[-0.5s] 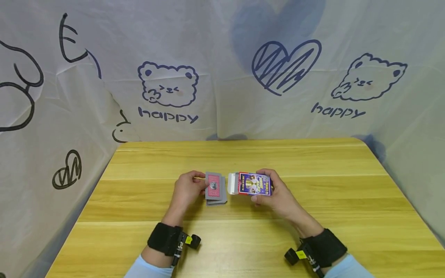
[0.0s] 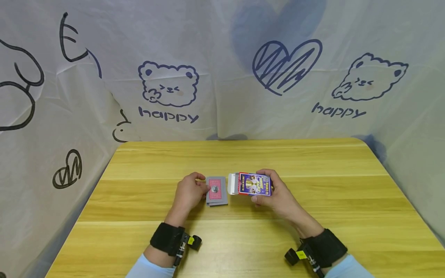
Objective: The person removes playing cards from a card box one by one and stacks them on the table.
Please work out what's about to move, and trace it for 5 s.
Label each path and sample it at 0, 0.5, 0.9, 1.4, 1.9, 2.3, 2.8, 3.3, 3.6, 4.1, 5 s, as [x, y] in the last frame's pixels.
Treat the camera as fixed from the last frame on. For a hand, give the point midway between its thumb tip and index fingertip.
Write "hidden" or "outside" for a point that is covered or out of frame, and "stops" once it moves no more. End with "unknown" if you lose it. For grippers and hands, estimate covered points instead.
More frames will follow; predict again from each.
purple playing card box: [253, 184] [253, 185] [252, 186] [251, 189] [251, 189] [252, 186] [253, 185] [254, 183] [254, 183] [257, 182] [262, 179]
red-backed playing card: hidden hidden hidden [231, 189] [230, 189] [231, 185] [230, 184] [230, 182] [229, 183] [218, 177] [208, 190]
left hand: [207, 181] [206, 180] [222, 178] [230, 188] [228, 187] [222, 183] [221, 181] [219, 176] [219, 176] [208, 170] [204, 173]
right hand: [252, 183] [252, 183] [251, 184] [248, 186] [248, 186] [250, 185] [250, 184] [251, 183] [252, 182] [256, 181] [261, 178]

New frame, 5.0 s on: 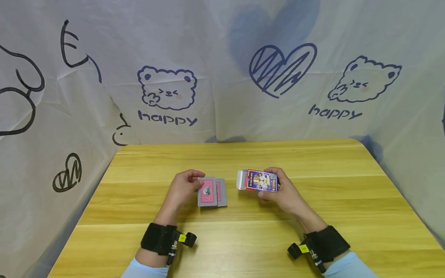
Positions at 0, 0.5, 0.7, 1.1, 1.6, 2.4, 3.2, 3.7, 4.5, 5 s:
purple playing card box: [261, 181] [260, 182] [260, 181] [260, 182] [259, 183] [254, 185] [251, 189] [251, 189] [254, 187] [254, 186]
red-backed playing card: [207, 192] [215, 189] [215, 190] [214, 191] [217, 197] stops
left hand: [203, 175] [209, 176] [210, 177] [210, 178] [210, 179] [219, 177] [229, 187] [229, 190] [222, 182] [219, 180]
right hand: [259, 179] [259, 179] [258, 180] [258, 180] [258, 180] [253, 183] [249, 187] [248, 187] [251, 185] [251, 184]

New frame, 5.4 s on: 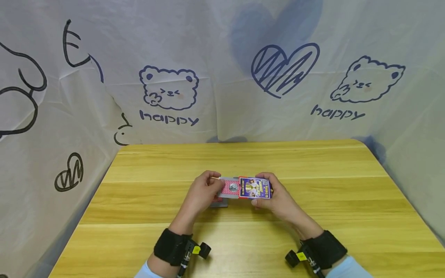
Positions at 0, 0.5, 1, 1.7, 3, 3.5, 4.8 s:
red-backed playing card: [230, 187] [227, 185] [212, 172] [212, 180] [215, 184] [216, 189] [218, 190]
left hand: [221, 176] [217, 174] [204, 171] [204, 172] [205, 186] [207, 190] [206, 194]

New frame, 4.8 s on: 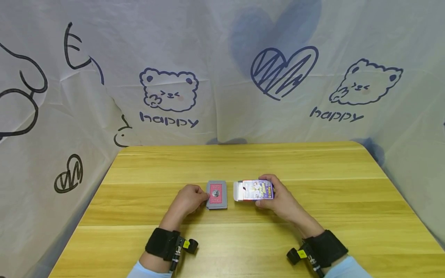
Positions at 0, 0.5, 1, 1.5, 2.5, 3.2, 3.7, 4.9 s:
red-backed playing card: hidden hidden hidden [236, 196] [232, 191] [224, 189] [215, 187] [211, 183]
left hand: [206, 195] [221, 190] [235, 194] [234, 194] [225, 188] [216, 179] [207, 181] [204, 183]

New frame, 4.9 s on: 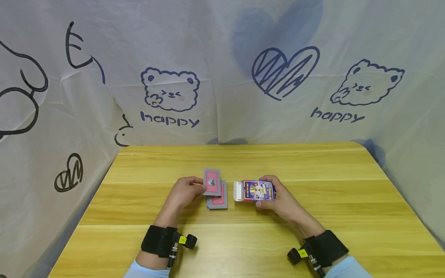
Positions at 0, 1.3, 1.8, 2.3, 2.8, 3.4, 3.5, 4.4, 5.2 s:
red-backed playing card: hidden hidden hidden hidden hidden [234, 196] [234, 196] [232, 189] [222, 181]
left hand: [204, 183] [207, 195] [215, 190] [232, 196] [231, 197] [230, 195] [231, 195] [222, 188] [210, 176]

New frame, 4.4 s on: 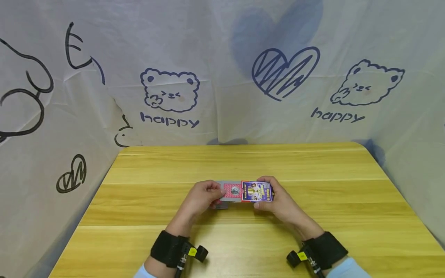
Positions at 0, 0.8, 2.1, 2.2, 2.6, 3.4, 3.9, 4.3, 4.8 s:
red-backed playing card: [232, 191] [222, 182] [216, 188] [217, 191] [217, 195] [220, 187] [220, 187] [220, 187] hidden
left hand: [222, 188] [210, 177] [207, 187] [206, 188] [206, 193] [210, 191] [232, 193] [230, 194] [227, 190]

